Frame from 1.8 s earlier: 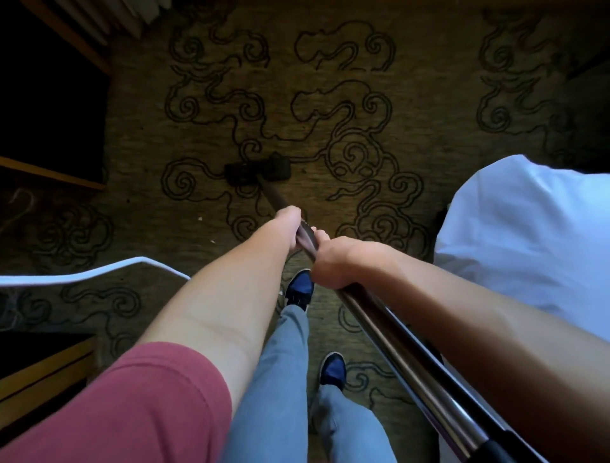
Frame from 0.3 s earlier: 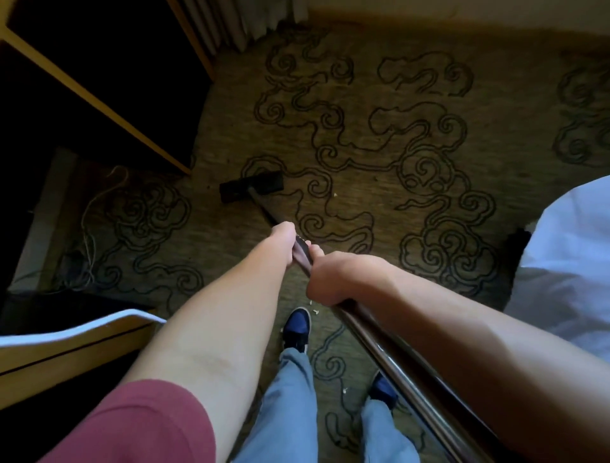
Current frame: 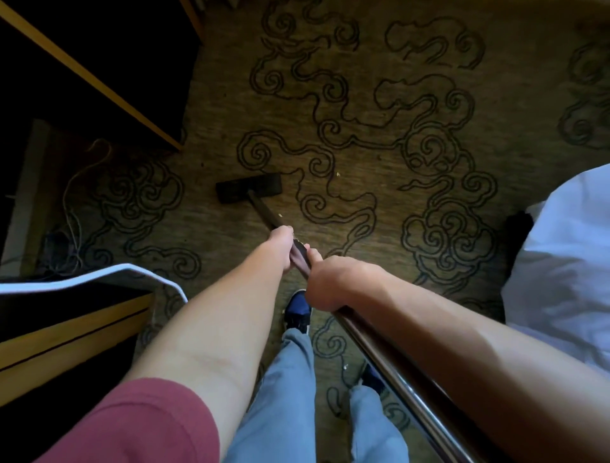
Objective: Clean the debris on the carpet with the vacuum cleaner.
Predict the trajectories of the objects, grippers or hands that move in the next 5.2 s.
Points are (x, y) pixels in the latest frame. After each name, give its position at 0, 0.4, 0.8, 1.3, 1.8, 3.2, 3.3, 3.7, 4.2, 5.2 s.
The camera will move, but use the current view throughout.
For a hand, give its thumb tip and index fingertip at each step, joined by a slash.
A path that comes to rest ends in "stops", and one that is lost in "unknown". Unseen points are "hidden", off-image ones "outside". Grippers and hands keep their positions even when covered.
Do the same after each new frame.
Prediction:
metal vacuum wand with black floor nozzle: (300, 258) (337, 298) (395, 378) outside (444, 395) (394, 373) (395, 405) outside outside outside
left hand: (292, 229)/(298, 241) (327, 260)/(333, 273) (377, 329)/(384, 339) (433, 401)/(439, 417) (425, 333)/(428, 344) (384, 323)/(386, 340) (385, 351)/(387, 366) (371, 421)/(376, 441) outside outside
right hand: (321, 290)/(313, 238) (362, 340)/(354, 282) (437, 446)/(419, 372) outside outside/(481, 398) (424, 437)/(420, 375) outside/(424, 411) outside outside outside

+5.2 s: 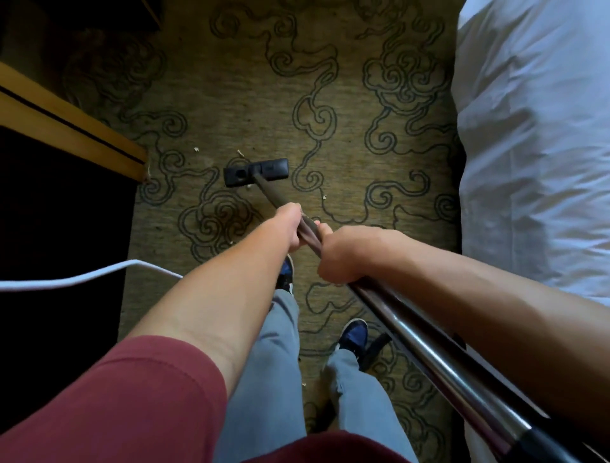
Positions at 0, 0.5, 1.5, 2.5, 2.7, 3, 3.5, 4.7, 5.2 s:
metal vacuum wand with black floor nozzle: (310, 234) (208, 142) (258, 170) (387, 256) (401, 280) (415, 324) (369, 328) (265, 347) (346, 382)
left hand: (303, 207)/(308, 218) (207, 133)/(212, 138) (258, 161)/(262, 168) (373, 233)/(382, 241) (386, 255)/(394, 265) (397, 292)/(407, 304) (351, 288)/(361, 297) (269, 313)/(271, 324) (342, 344)/(346, 352)
right hand: (328, 261)/(318, 211) (206, 138)/(208, 128) (262, 168)/(252, 140) (416, 280)/(402, 236) (433, 309)/(422, 263) (450, 366)/(436, 311) (401, 379)/(389, 317) (271, 385)/(259, 334) (374, 433)/(347, 373)

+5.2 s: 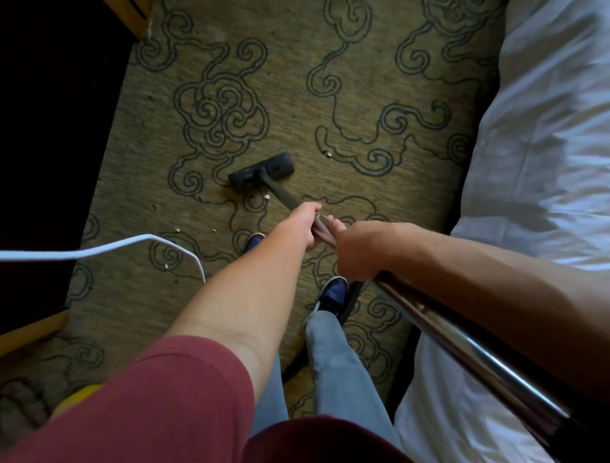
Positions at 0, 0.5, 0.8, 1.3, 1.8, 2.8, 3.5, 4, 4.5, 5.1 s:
metal vacuum wand with black floor nozzle: (323, 231) (377, 271) (395, 243) (358, 184) (327, 206) (348, 366) (354, 297) (320, 281) (303, 304) (325, 409)
left hand: (326, 209)/(328, 219) (371, 242)/(375, 256) (388, 213)/(389, 223) (366, 167)/(364, 174) (339, 193)/(338, 202) (348, 329)/(348, 342) (358, 266)/(357, 273) (331, 257)/(331, 265) (319, 275)/(315, 286) (335, 371)/(333, 376)
right hand: (345, 258)/(329, 205) (411, 310)/(400, 259) (429, 286)/(420, 222) (369, 206)/(384, 171) (328, 233)/(334, 221) (362, 422)/(370, 368) (369, 351)/(374, 310) (324, 326)/(339, 278) (295, 357)/(304, 334) outside/(344, 421)

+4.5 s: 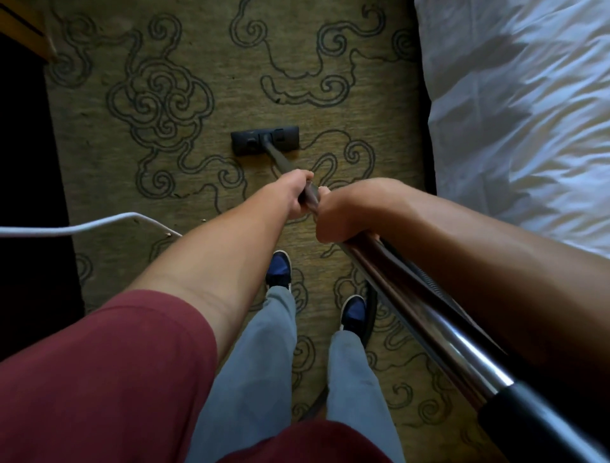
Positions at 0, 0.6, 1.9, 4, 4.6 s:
metal vacuum wand with black floor nozzle: (311, 199) (374, 299) (154, 315) (418, 399) (226, 388)
left hand: (316, 178)/(317, 187) (370, 268)/(371, 276) (160, 281)/(163, 293) (394, 350)/(402, 360) (219, 341)/(226, 350)
right hand: (321, 232)/(323, 217) (409, 345)/(396, 292) (157, 353)/(148, 315) (464, 462)/(471, 462) (248, 450)/(252, 445)

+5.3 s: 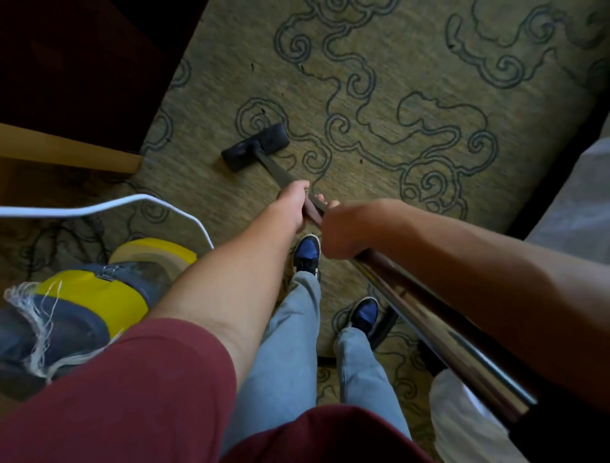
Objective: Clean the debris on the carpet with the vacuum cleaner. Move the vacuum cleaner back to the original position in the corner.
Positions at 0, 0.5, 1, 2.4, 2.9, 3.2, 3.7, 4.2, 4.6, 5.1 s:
metal vacuum wand with black floor nozzle: (315, 210) (385, 309) (436, 383) (171, 305) (139, 289) (121, 305) (98, 312) (102, 311) (92, 308) (69, 302)
left hand: (312, 185)/(312, 196) (375, 268)/(379, 281) (417, 332)/(425, 347) (168, 284)/(183, 285) (72, 399)/(116, 366) (39, 399)/(109, 365) (36, 396)/(105, 365) (29, 402)/(103, 367) (30, 400)/(104, 366) (22, 400)/(58, 406)
right hand: (330, 236)/(325, 207) (420, 364)/(410, 335) (483, 461)/(475, 429) (185, 317)/(191, 319) (145, 308)/(149, 296) (121, 321)/(125, 306) (99, 329)/(99, 311) (104, 327)/(104, 309) (94, 325)/(96, 306) (71, 321)/(76, 303)

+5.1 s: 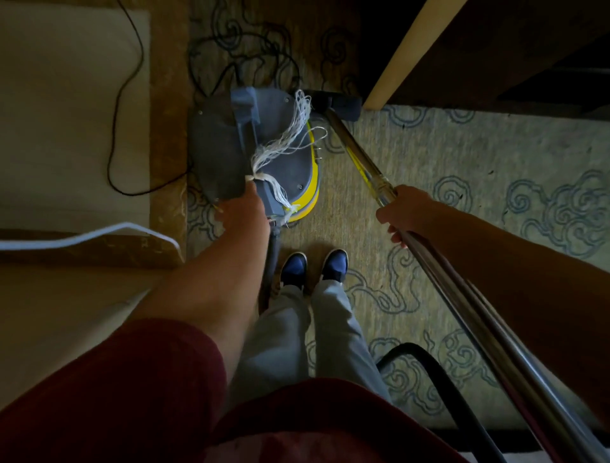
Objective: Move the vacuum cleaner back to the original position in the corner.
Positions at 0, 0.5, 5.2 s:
metal vacuum wand with black floor nozzle: (394, 208) (412, 177) outside
yellow and gray vacuum canister: (254, 156) (257, 157) outside
left hand: (243, 180)/(227, 201) (267, 141)/(261, 154) outside
right hand: (378, 216)/(386, 208) (395, 191)/(403, 180) outside

